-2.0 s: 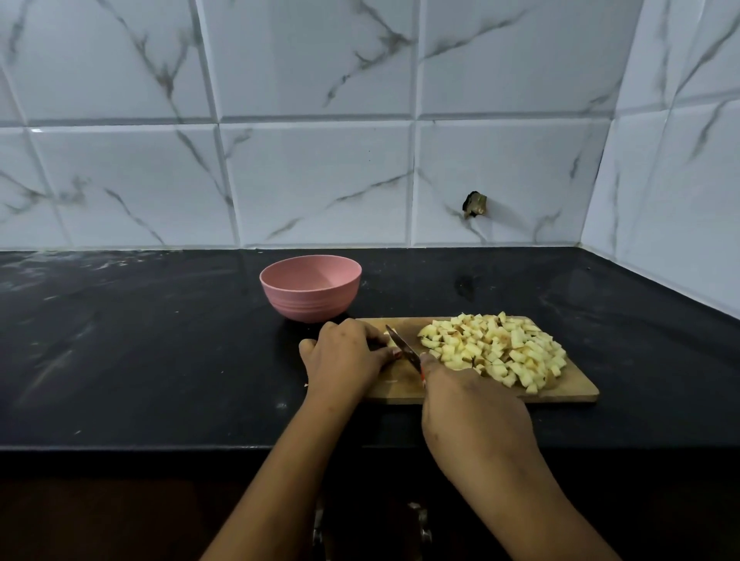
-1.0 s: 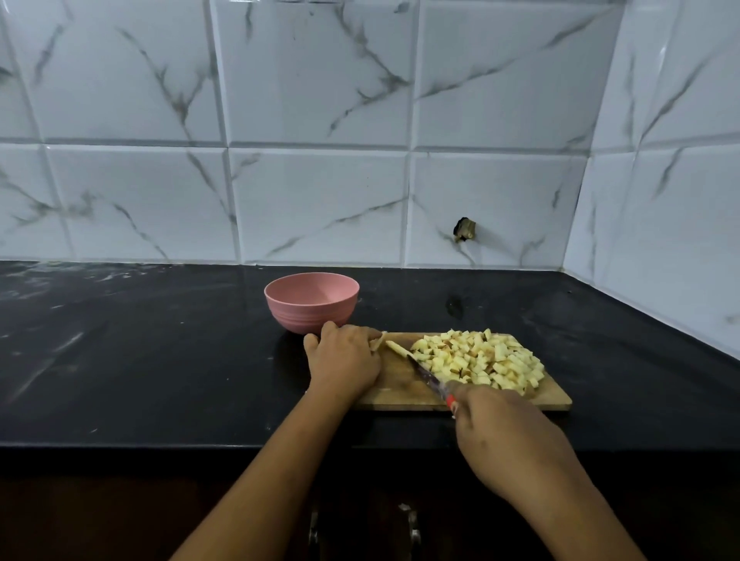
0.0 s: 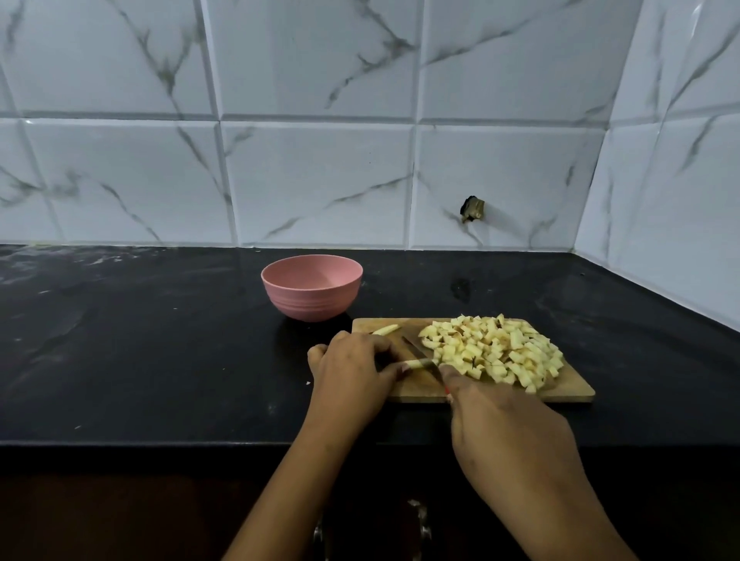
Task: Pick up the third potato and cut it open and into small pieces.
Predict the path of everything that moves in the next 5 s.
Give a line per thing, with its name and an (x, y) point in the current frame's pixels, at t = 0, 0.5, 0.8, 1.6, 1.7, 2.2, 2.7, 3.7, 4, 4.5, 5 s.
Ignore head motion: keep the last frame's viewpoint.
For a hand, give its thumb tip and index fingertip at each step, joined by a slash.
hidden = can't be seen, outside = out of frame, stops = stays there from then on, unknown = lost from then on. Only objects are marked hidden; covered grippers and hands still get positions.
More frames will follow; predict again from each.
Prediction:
red-handled knife: (437, 375) (423, 369) (430, 383) (454, 376) (448, 386) (449, 364) (432, 366) (411, 377) (405, 363) (466, 388) (505, 366)
thin potato strip: (386, 331) (386, 331) (386, 331) (386, 331) (386, 331) (409, 352) (405, 363) (409, 363) hidden hidden hidden
left hand: (408, 350)/(405, 350) (397, 351)/(399, 343) (397, 352)/(399, 331) (389, 320)/(394, 300) (376, 324)/(382, 308) (390, 345)/(397, 341) (386, 350)/(393, 340) (385, 352)/(384, 348) (386, 350)/(384, 347) (386, 353)/(389, 337) (389, 358)/(410, 338)
right hand: (458, 392)/(438, 330) (448, 398)/(427, 337) (448, 391)/(426, 335) (471, 364)/(451, 323) (460, 371)/(441, 331) (466, 356)/(451, 318) (453, 376)/(432, 321) (435, 404)/(414, 340) (431, 375)/(406, 333) (477, 389)/(450, 372) (515, 358)/(494, 340)

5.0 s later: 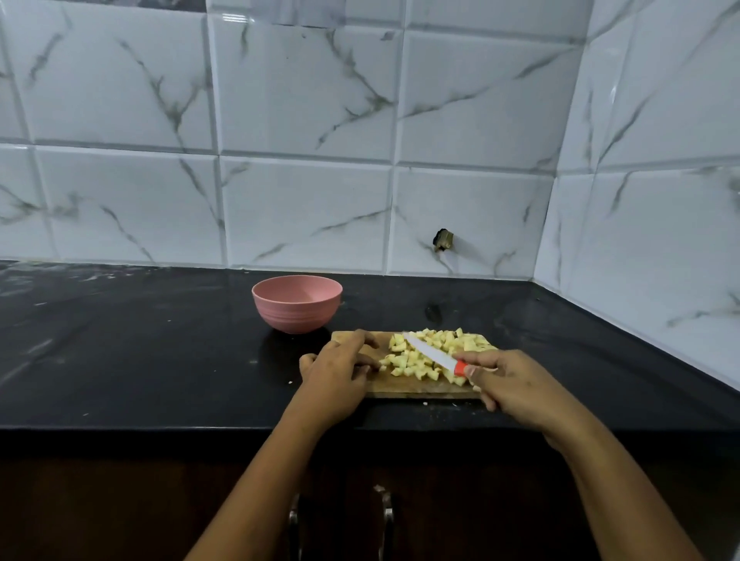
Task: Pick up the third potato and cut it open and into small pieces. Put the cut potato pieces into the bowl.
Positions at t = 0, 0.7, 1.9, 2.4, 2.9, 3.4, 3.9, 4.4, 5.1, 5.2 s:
red-handled knife: (456, 367) (525, 352) (532, 376) stops
diced potato pieces: (437, 355) (437, 355) (448, 357) (448, 349) (453, 347) (449, 354) (448, 355) (431, 328) (304, 288) (303, 297)
left hand: (361, 361)/(378, 344) (402, 331)/(393, 313) (437, 307)/(431, 317) (419, 305)/(430, 313) (456, 314)/(443, 321) (453, 313)/(439, 330) (442, 300)/(444, 328) (386, 288)/(406, 307) (294, 261)/(309, 270) (287, 264)/(309, 273)
right hand: (461, 358)/(446, 344) (537, 360)/(531, 337) (453, 303)/(440, 322) (458, 311)/(457, 308) (442, 336)/(443, 331) (444, 322)/(442, 342) (449, 309)/(448, 331) (461, 267)/(448, 281) (310, 265)/(308, 271) (304, 276)/(306, 278)

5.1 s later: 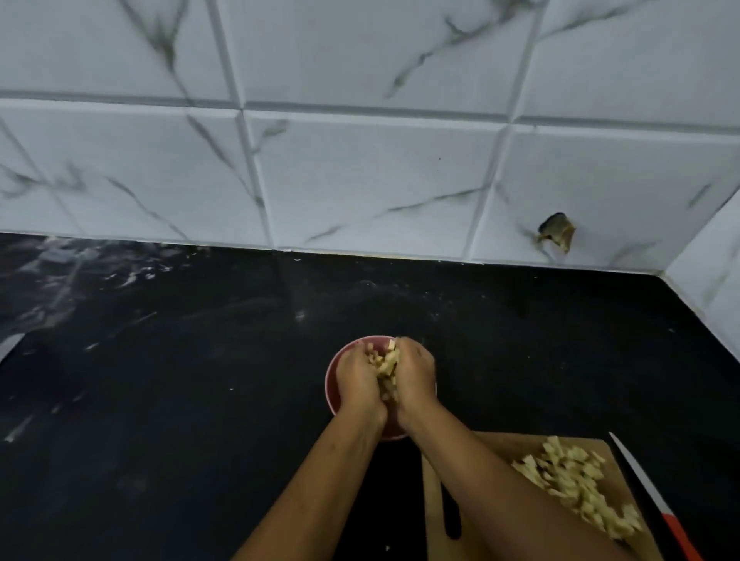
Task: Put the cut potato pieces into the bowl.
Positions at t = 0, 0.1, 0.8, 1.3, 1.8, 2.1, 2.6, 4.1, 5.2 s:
pink bowl: (379, 387) (379, 387) (496, 361) (535, 366) stops
diced potato pieces: (385, 367) (383, 373) (492, 370) (529, 377) (565, 505) (565, 505) (571, 506) (572, 463) (555, 358)
left hand: (373, 344)/(392, 349) (363, 340)/(392, 350) (446, 296)/(492, 317) (433, 341)/(462, 352) (510, 424)/(535, 458) (517, 436)/(533, 467) (530, 441)/(544, 465) (554, 413)/(576, 428) (520, 290)/(560, 323)
right hand: (393, 340)/(389, 339) (383, 347)/(384, 345) (510, 306)/(497, 336) (560, 360)/(551, 349) (600, 534)/(616, 536) outside (591, 554)/(591, 539) (593, 427)/(570, 425) (575, 309)/(563, 326)

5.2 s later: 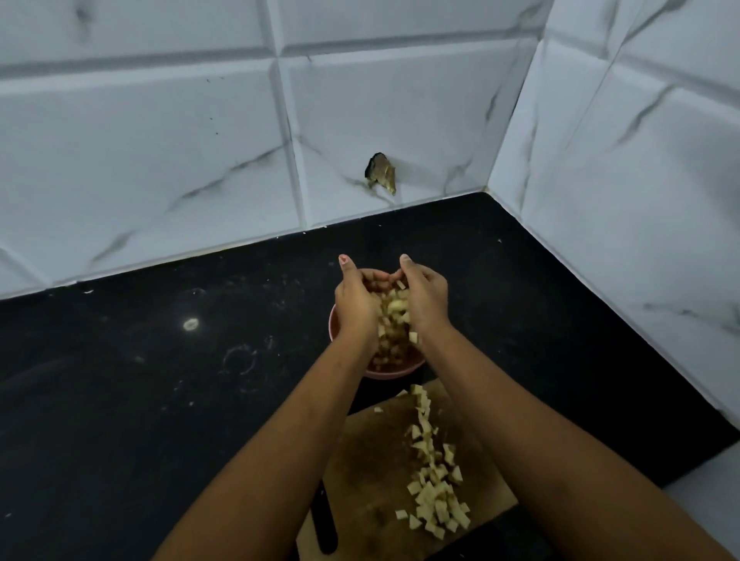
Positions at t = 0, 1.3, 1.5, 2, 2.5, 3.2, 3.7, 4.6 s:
diced potato pieces: (393, 316) (382, 338) stops
left hand: (340, 257)/(389, 278) (327, 264)/(356, 275) (306, 302)/(336, 314) (377, 417)/(374, 380) (410, 558)/(398, 451) (428, 509)/(391, 420) (410, 454)/(383, 401) (315, 305)/(344, 300)
right hand: (401, 258)/(391, 281) (404, 245)/(379, 256) (422, 300)/(409, 303) (402, 407)/(389, 386) outside/(420, 431) (382, 461)/(381, 421) (381, 450)/(371, 431) (365, 279)/(369, 301)

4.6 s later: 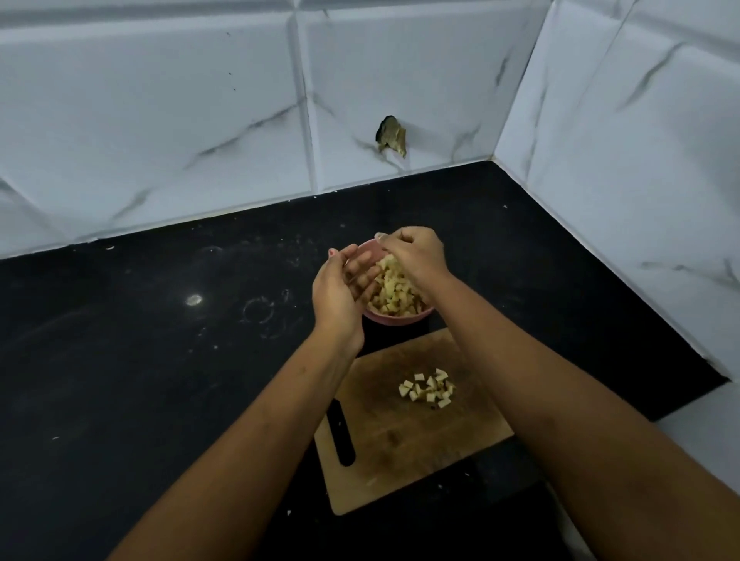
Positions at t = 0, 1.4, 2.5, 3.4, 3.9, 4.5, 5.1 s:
left hand: (335, 251)/(362, 247) (361, 349)/(380, 350) (356, 344)/(372, 341) (350, 307)/(365, 306) (387, 374)/(388, 351) (412, 389)/(417, 363) (416, 396)/(422, 368)
right hand: (380, 231)/(383, 253) (389, 402)/(380, 393) (396, 363)/(403, 366) (395, 232)/(400, 245) (409, 394)/(394, 358) (451, 445)/(431, 413) (434, 405)/(428, 400)

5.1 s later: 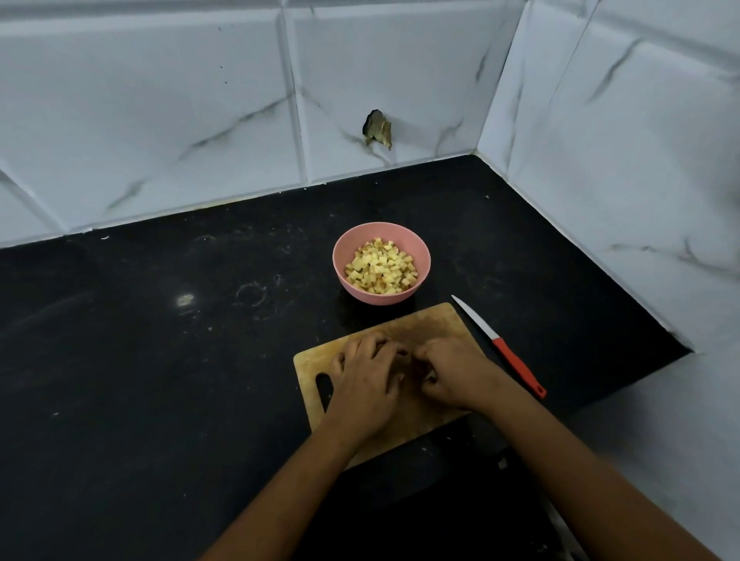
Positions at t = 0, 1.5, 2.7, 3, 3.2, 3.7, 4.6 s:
left hand: (401, 367)/(407, 342) (416, 375)/(421, 352) (378, 339)/(381, 321) (386, 348)/(389, 328) (384, 347)/(386, 328) (380, 345)/(382, 325) (373, 334)/(374, 312)
right hand: (419, 377)/(412, 372) (438, 385)/(434, 388) (423, 365)/(411, 358) (433, 373)/(419, 378) (433, 384)/(429, 387) (437, 362)/(425, 365) (420, 307)/(412, 301)

